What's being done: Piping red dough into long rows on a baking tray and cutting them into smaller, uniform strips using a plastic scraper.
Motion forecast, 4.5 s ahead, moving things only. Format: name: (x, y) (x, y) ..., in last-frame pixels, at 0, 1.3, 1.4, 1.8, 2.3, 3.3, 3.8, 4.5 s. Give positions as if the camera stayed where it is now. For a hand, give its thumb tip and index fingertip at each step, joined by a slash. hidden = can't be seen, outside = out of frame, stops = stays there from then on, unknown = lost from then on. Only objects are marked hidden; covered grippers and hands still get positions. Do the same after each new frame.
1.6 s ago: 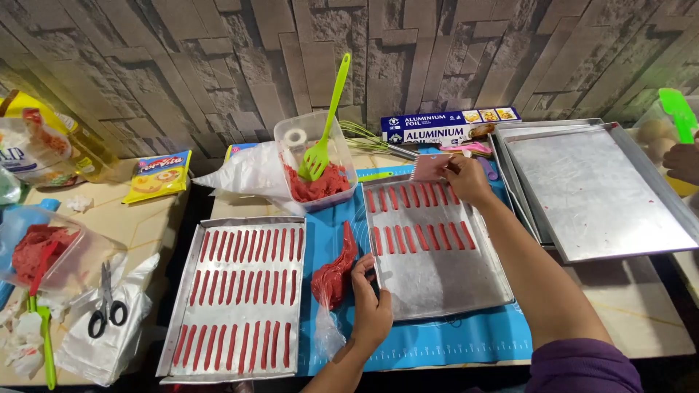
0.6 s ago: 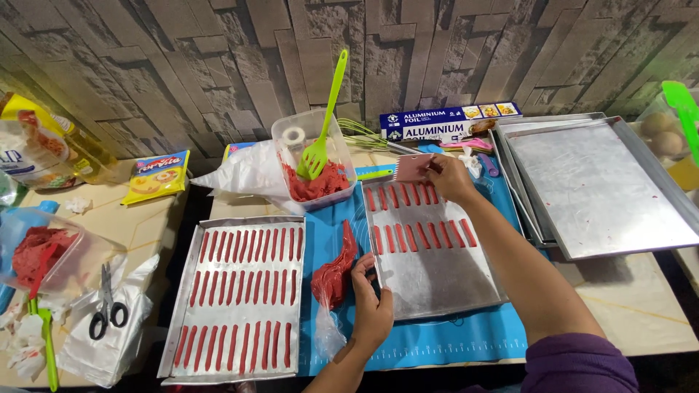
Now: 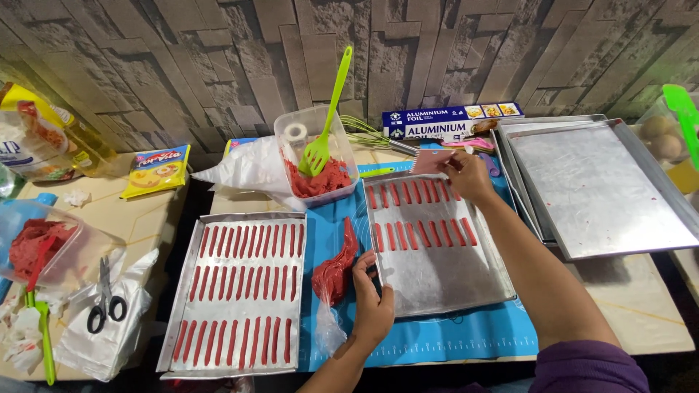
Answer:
pink plastic scraper: (431, 162) (444, 181) (441, 191) (438, 210) (439, 216) (440, 225) (434, 227) (438, 220)
right hand: (443, 167)/(440, 163) (458, 187)/(454, 181) (455, 198)/(448, 191) (460, 216)/(445, 202) (460, 225)/(441, 213) (436, 241)/(450, 224) (425, 248)/(436, 237) (433, 238)/(443, 230)

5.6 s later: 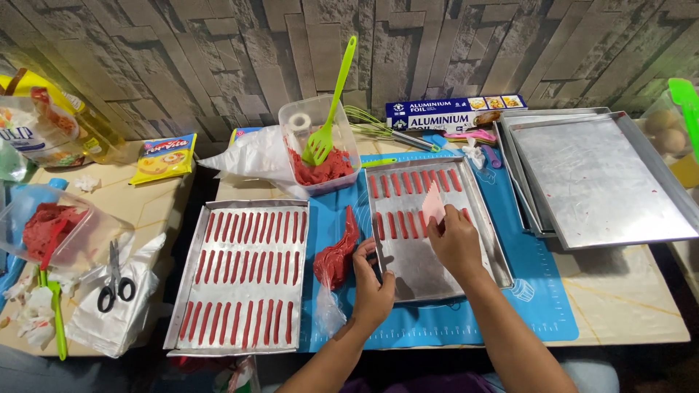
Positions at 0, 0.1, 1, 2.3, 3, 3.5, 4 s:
pink plastic scraper: (433, 203) (430, 206) (426, 208) (412, 214) (426, 214) (416, 225) (415, 229)
right hand: (431, 221)/(440, 219) (422, 227)/(434, 218) (418, 227)/(429, 216) (404, 234)/(415, 220) (417, 233)/(427, 226) (408, 248)/(417, 235) (406, 254)/(418, 235)

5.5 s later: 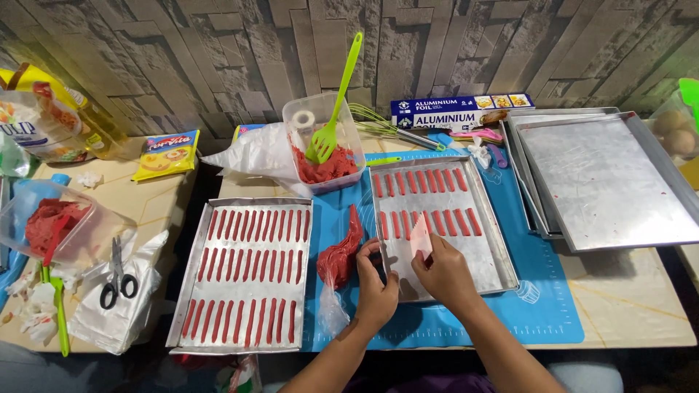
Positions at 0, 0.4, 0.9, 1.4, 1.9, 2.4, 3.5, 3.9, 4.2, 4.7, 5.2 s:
pink plastic scraper: (421, 234) (428, 229) (493, 216) (485, 206) (472, 205) (481, 210) (472, 206) (464, 208) (463, 207) (455, 212) (452, 215)
right hand: (410, 259)/(421, 238) (427, 248)/(433, 243) (490, 230)/(503, 235) (482, 222)/(494, 227) (468, 223)/(479, 218) (478, 226)/(489, 228) (467, 226)/(479, 225) (457, 230)/(469, 220) (455, 228)/(467, 218) (448, 232)/(463, 213) (445, 236)/(458, 218)

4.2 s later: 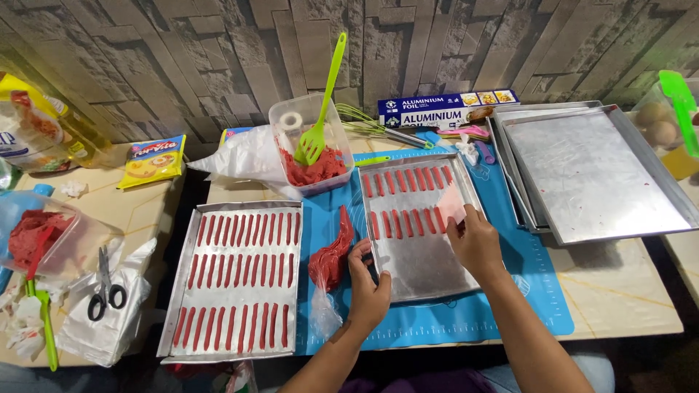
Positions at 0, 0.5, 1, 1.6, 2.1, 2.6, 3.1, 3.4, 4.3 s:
pink plastic scraper: (451, 204) (444, 209) (441, 212) (434, 209) (424, 206) (477, 152) (476, 145) (473, 138) (463, 147)
left hand: (386, 271)/(369, 246) (388, 271)/(370, 246) (387, 271)/(370, 247) (386, 271)/(371, 246) (386, 271)/(371, 247) (387, 274)/(374, 248) (395, 273)/(386, 250) (387, 273)/(378, 249) (372, 262)/(349, 236)
right hand: (445, 225)/(456, 215) (437, 229)/(452, 210) (435, 234)/(446, 215) (430, 227)/(440, 214) (420, 225)/(429, 220) (481, 161)/(491, 164) (478, 159)/(479, 164) (479, 159)/(487, 143) (472, 156)/(474, 155)

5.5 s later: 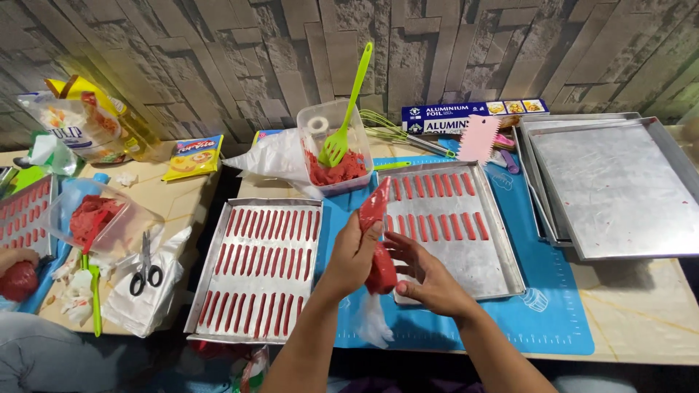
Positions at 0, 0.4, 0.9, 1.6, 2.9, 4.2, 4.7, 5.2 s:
piping bag of red dough: (377, 249) (413, 197) (388, 202) (388, 196) (387, 192) (385, 187) (380, 185) (388, 186)
left hand: (379, 221)/(386, 227) (401, 174)/(411, 166) (358, 186)/(344, 177) (419, 202)/(375, 169) (414, 212)/(374, 173) (410, 189)/(375, 170) (401, 188)/(367, 171) (416, 197)/(377, 174)
right hand: (390, 291)/(388, 233) (400, 236)/(420, 182) (413, 230)/(418, 215) (404, 236)/(407, 249) (400, 247)/(404, 246) (407, 226)/(413, 239) (409, 226)/(414, 222) (409, 227)/(412, 233)

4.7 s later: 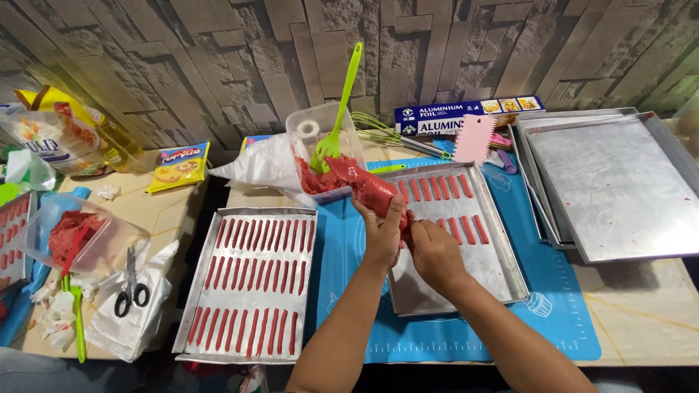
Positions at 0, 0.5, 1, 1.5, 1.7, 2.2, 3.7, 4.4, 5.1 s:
piping bag of red dough: (375, 194) (384, 195) (379, 195) (384, 196) (390, 201) (380, 200) (383, 201) (378, 202) (384, 207)
left hand: (397, 197)/(361, 179) (413, 205)/(371, 182) (399, 196)/(366, 186) (416, 205)/(375, 184) (420, 207)/(387, 181) (398, 191)/(371, 177) (404, 194)/(381, 185) (409, 209)/(386, 181) (377, 190)/(368, 183)
right hand: (406, 234)/(411, 230) (407, 236)/(410, 244) (413, 229)/(410, 220) (400, 230)/(401, 239) (406, 225)/(410, 245) (409, 231)/(410, 220) (399, 235)/(403, 230) (401, 231)/(404, 244) (405, 230)/(409, 223)

